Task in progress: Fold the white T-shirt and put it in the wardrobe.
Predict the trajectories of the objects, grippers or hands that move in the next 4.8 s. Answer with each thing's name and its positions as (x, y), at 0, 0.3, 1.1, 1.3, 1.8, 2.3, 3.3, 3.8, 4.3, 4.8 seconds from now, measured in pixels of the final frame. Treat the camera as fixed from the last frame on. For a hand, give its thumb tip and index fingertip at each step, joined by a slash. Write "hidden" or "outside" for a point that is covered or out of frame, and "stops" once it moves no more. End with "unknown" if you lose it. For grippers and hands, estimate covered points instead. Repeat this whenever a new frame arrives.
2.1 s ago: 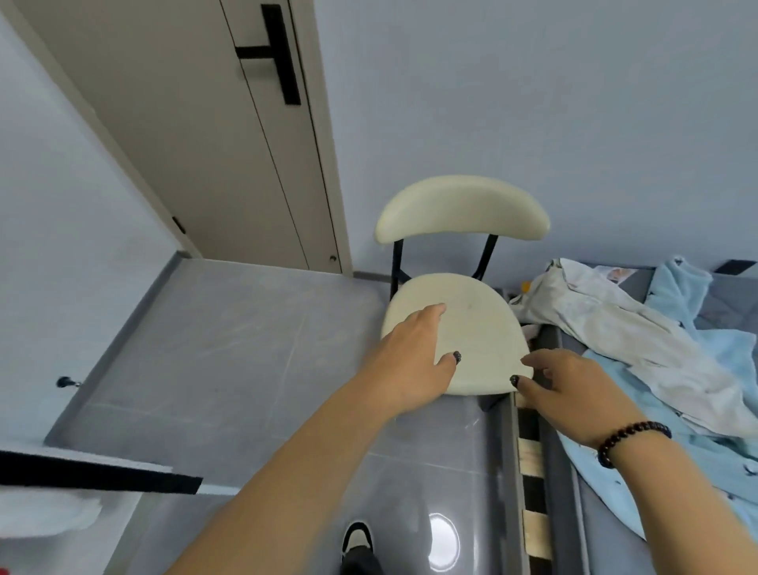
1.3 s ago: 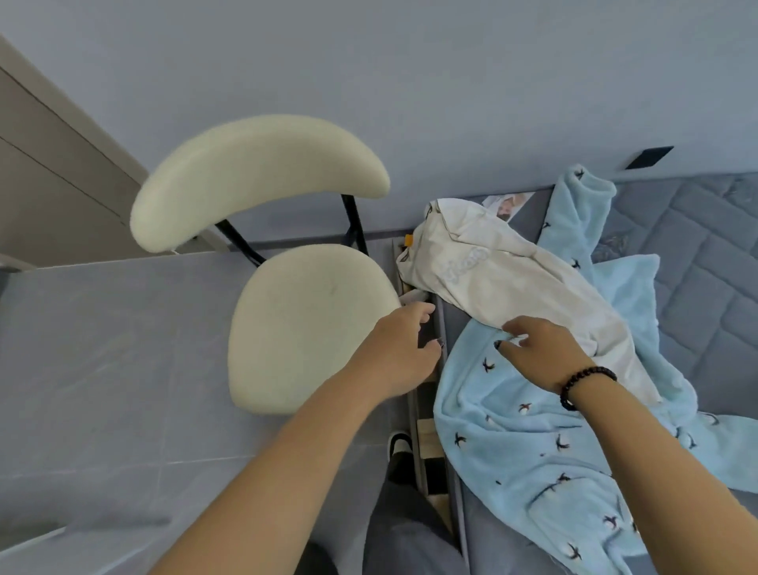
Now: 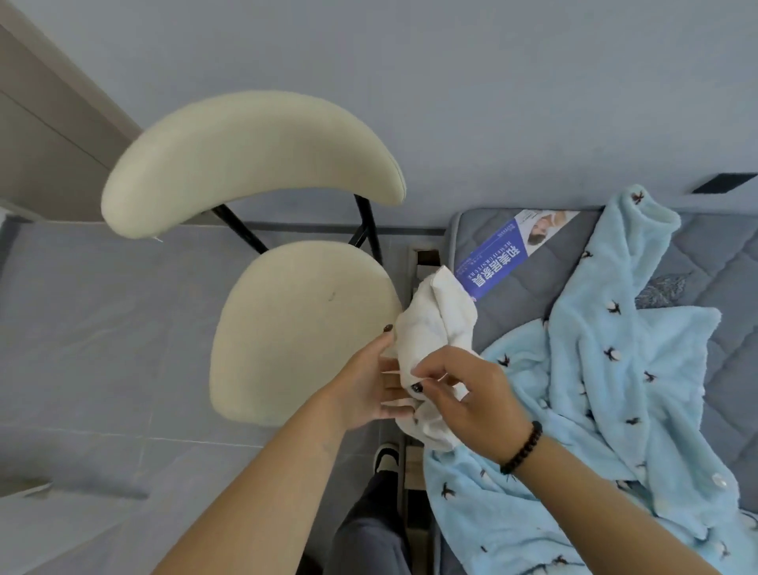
white T-shirt: (435, 332) (342, 390) outside outside outside outside hidden hidden hidden hidden
left hand: (400, 333)/(422, 366) (320, 422)/(326, 399) outside outside outside outside unknown
right hand: (424, 375)/(414, 373) (316, 469)/(308, 466) outside outside outside outside unknown

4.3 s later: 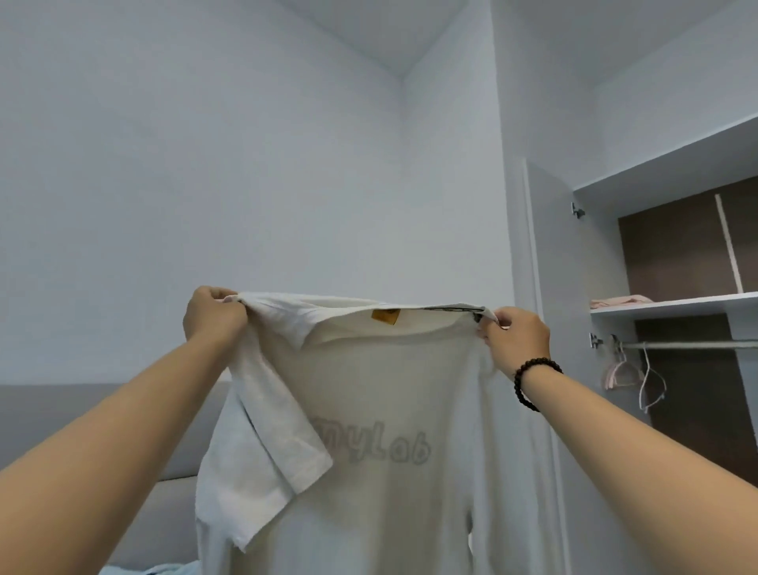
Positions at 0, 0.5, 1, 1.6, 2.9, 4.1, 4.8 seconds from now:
white T-shirt: (367, 456) (254, 485) outside outside outside outside outside
left hand: (227, 304)/(231, 294) (5, 217)/(9, 228) outside (4, 561)/outside outside outside outside
right hand: (485, 320)/(483, 336) (441, 255)/(426, 255) (326, 415)/(315, 407) (232, 517)/(228, 530) outside outside outside

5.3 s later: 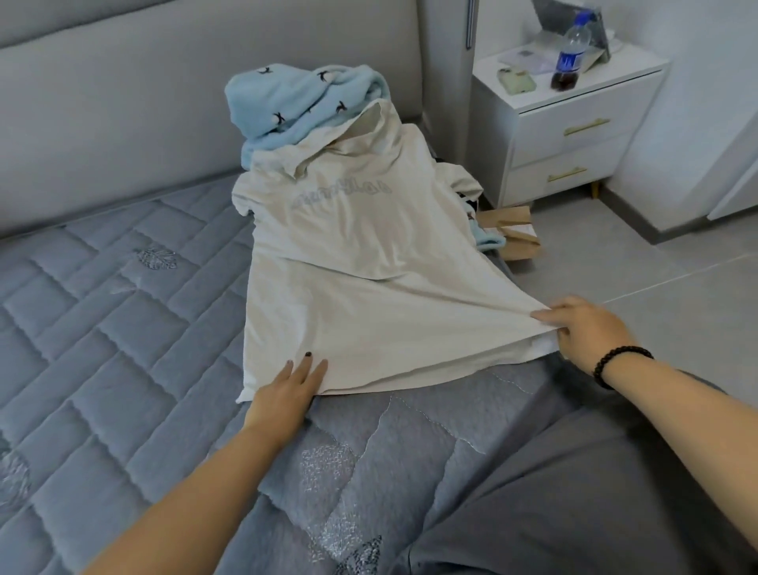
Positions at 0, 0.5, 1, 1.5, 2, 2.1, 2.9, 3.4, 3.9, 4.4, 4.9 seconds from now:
white T-shirt: (367, 267) (385, 311) (395, 333) (396, 296) (389, 249) (386, 248) (385, 253) stops
left hand: (293, 404)/(319, 357) (297, 450)/(311, 457) (375, 431)/(368, 415) (431, 290)/(419, 264) (457, 231)/(442, 205) (459, 232)/(444, 205) (454, 235)/(441, 211) stops
right hand: (562, 328)/(532, 318) (637, 360)/(606, 363) (641, 395)/(606, 392) (529, 315)/(514, 308) (497, 245)/(502, 248) (492, 226)/(488, 230) (518, 187)/(505, 190) (520, 199)/(524, 190) (486, 187)/(488, 187) (497, 204)/(487, 240) (493, 187)/(495, 183)

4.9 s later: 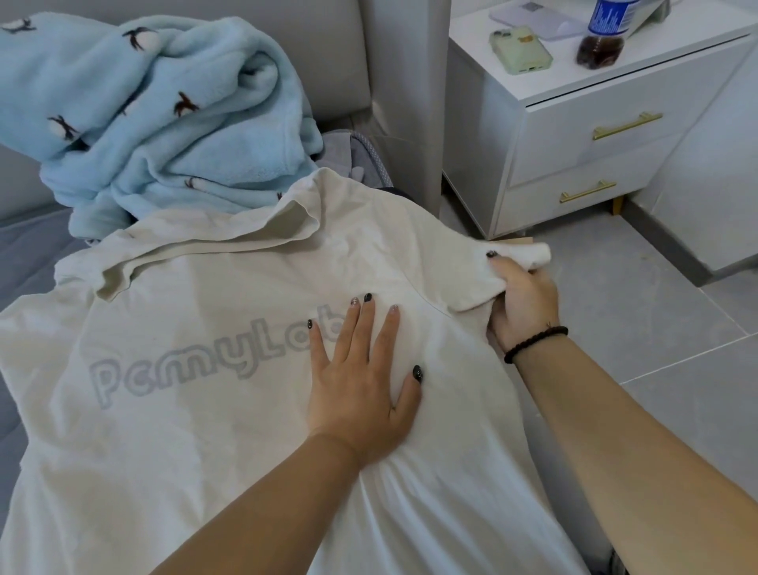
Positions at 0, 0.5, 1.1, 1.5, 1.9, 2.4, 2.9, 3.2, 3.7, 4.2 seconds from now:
white T-shirt: (267, 415) (246, 438) (223, 468) (205, 458) (249, 418) (278, 404) (222, 432) (217, 445) (219, 455) (244, 433)
left hand: (413, 366)/(391, 308) (416, 368)/(387, 395) (354, 434)/(333, 378) (307, 431)/(292, 394) (247, 260)/(251, 248) (292, 188)/(283, 141) (94, 444)/(99, 383) (60, 477)/(50, 416) outside (41, 324)/(24, 303)
right hand: (486, 259)/(489, 249) (356, 293)/(341, 278) (341, 334)/(338, 283) (302, 304)/(294, 261) (300, 309)/(296, 270) (299, 309)/(297, 271) (297, 314)/(302, 272) (292, 315)/(306, 274) (78, 535)/(97, 454) (89, 536)/(99, 452)

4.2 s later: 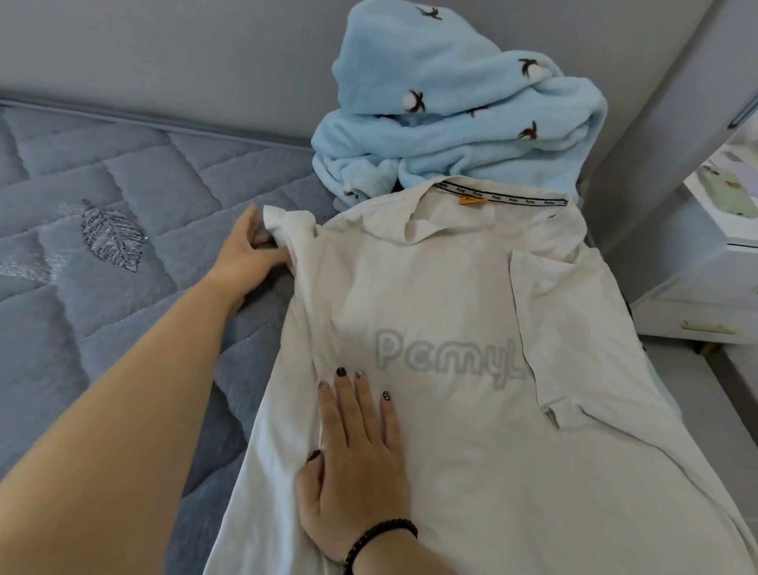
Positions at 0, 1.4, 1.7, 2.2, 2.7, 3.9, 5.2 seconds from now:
white T-shirt: (468, 433) (432, 401) (429, 370) (362, 373) (364, 370) (346, 371) (442, 415)
left hand: (296, 250)/(271, 221) (134, 288)/(116, 275) (200, 311)/(171, 279) (177, 284)/(158, 279) (173, 282)/(146, 254) (169, 315)/(177, 299) (366, 396)/(340, 337)
right hand: (315, 467)/(325, 390) (313, 462)/(318, 391) (305, 303)/(289, 254) (197, 286)/(187, 274) (224, 276)/(238, 275) (186, 162)/(212, 174) (378, 300)/(377, 252)

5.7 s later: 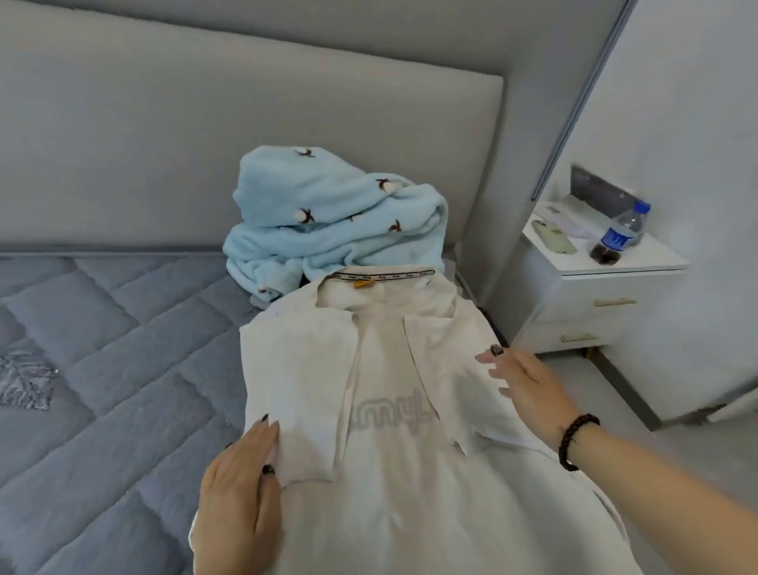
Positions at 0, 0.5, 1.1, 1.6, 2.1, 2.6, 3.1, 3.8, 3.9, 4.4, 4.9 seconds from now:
white T-shirt: (391, 456) (395, 420) (393, 432) (452, 531) outside outside outside outside outside outside outside
left hand: (266, 471)/(278, 430) (336, 314)/(321, 285) (349, 332)/(331, 307) (294, 439)/(331, 414) outside outside outside outside outside outside outside
right hand: (490, 356)/(472, 360) (452, 279)/(442, 277) (439, 320)/(438, 335) (540, 428)/(511, 403) outside outside outside outside outside outside outside

